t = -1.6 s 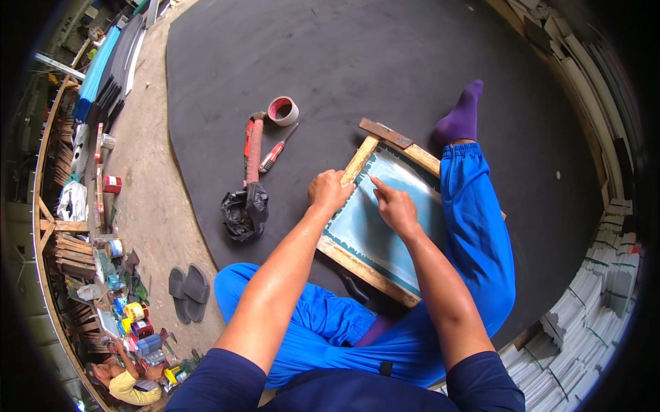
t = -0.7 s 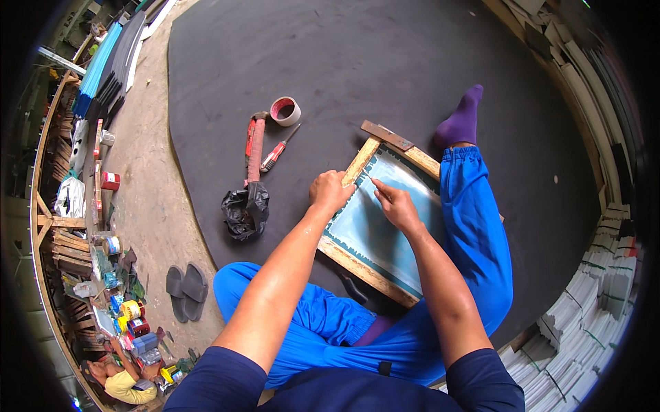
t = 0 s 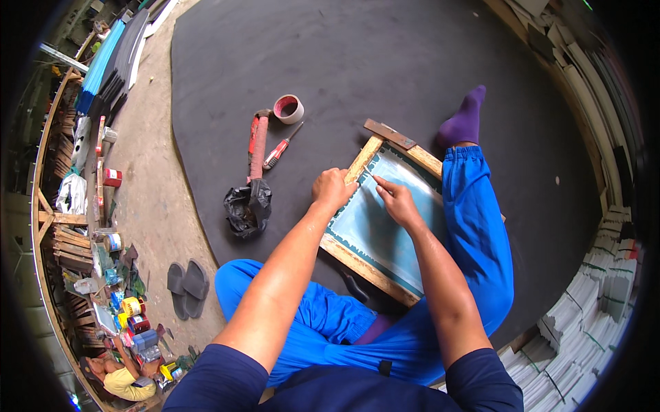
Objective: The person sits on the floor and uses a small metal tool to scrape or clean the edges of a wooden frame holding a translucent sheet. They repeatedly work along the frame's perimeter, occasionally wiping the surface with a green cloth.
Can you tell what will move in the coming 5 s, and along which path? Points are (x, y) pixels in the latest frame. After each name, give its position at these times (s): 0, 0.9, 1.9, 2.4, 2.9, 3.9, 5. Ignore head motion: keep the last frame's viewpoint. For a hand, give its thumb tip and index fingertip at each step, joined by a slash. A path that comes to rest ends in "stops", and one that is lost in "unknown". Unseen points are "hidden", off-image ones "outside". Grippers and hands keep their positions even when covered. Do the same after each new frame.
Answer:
right hand: (377, 187)/(374, 175) (376, 181)/(373, 176) (384, 176)/(379, 168) (385, 178)/(380, 168) (382, 176)/(379, 166) (380, 171)/(376, 162) (381, 178)/(376, 169)

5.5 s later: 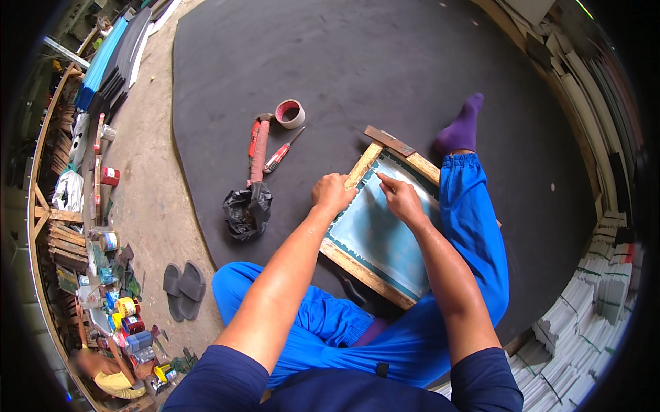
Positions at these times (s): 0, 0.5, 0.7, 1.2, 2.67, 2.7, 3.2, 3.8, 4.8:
small screwdriver with red-brown handle: (378, 175) (386, 169) (387, 166) (383, 164) (384, 165) (386, 165) (388, 166) (380, 163) (388, 158)
right hand: (382, 185)/(380, 173) (391, 176)/(388, 166) (392, 173)/(389, 165) (392, 174)/(384, 164) (388, 174)/(384, 164) (388, 172)/(385, 162) (392, 172)/(389, 161) (383, 166)/(379, 162) (397, 169)/(392, 159)

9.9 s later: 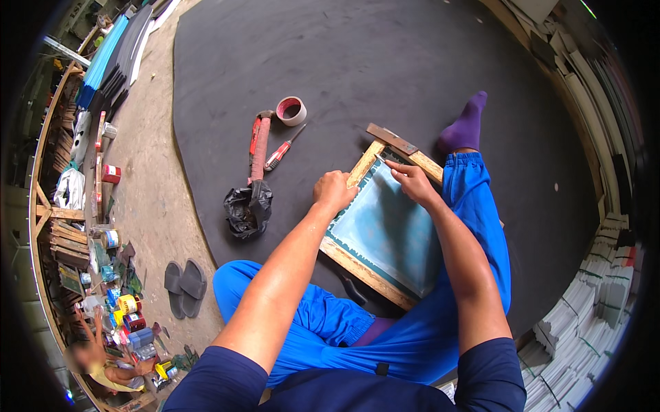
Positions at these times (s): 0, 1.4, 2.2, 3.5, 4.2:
small screwdriver with red-brown handle: (388, 163) (388, 179) (387, 178) (334, 306) (352, 289)
left hand: (357, 189)/(349, 181) (356, 189)/(347, 180) (357, 189)/(349, 180) (323, 238)/(314, 219) (326, 222)/(314, 207)
right hand: (393, 171)/(387, 161) (384, 184)/(382, 173) (386, 186)/(382, 175) (382, 243)/(389, 237) (379, 238)/(379, 230)

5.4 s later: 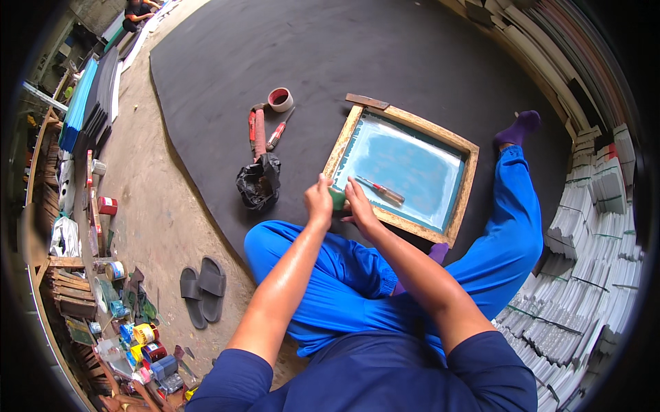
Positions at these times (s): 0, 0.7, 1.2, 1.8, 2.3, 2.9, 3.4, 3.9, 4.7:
wooden frame with blue mesh screen: (402, 171) (401, 170) (403, 170) (390, 151) (381, 139) (390, 139) (392, 138) (405, 127) (404, 129)
green cloth: (337, 199) hidden hidden hidden hidden (450, 182) (453, 184) (475, 186) (500, 171)
black pliers: hidden (365, 226) (359, 235) (386, 215) (408, 186) (432, 176) (431, 174) (456, 174) (473, 150)
left hand: (322, 173)/(333, 182) (337, 178)/(323, 169) (334, 172)/(321, 169) (322, 169)/(310, 168) (345, 189)/(330, 190) (346, 192)/(337, 168) (351, 194)/(356, 174) (410, 193)/(400, 173) (466, 137)/(457, 137)
right hand: (345, 190)/(345, 186) (368, 228)/(373, 227) (366, 236)/(368, 231) (381, 215)/(384, 216) (418, 189)/(416, 185) (432, 178)/(431, 174) (431, 177)/(429, 173) (453, 174)/(453, 169) (471, 131)/(466, 131)

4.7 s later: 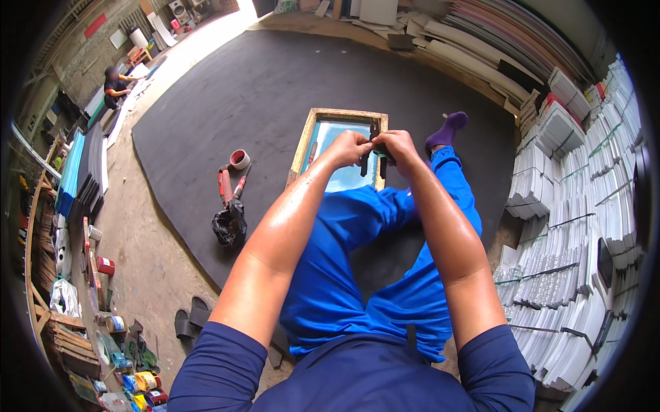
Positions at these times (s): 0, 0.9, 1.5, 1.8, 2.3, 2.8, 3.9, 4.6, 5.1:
wooden frame with blue mesh screen: (341, 163) (341, 163) (340, 162) (334, 162) (329, 159) stops
green cloth: (382, 150) (345, 163) (340, 159) stops
black pliers: (371, 149) (332, 186) (374, 200) (379, 203) (383, 217) (381, 218) (386, 215) (387, 214) (391, 214)
left hand: (374, 145)/(370, 149) (334, 191)/(332, 189) (318, 214)/(314, 198) (321, 215)/(315, 204) (319, 216)/(312, 198) (323, 230)/(316, 206) (324, 233)/(317, 209) (323, 221)/(315, 204) (321, 220)/(315, 204)
right hand: (375, 138)/(373, 140) (338, 175)/(350, 165) (369, 197)/(365, 194) (373, 203)/(372, 201) (375, 218)/(377, 220) (374, 222)/(375, 224) (381, 218)/(385, 224) (381, 217)/(383, 220) (385, 214)/(388, 217)

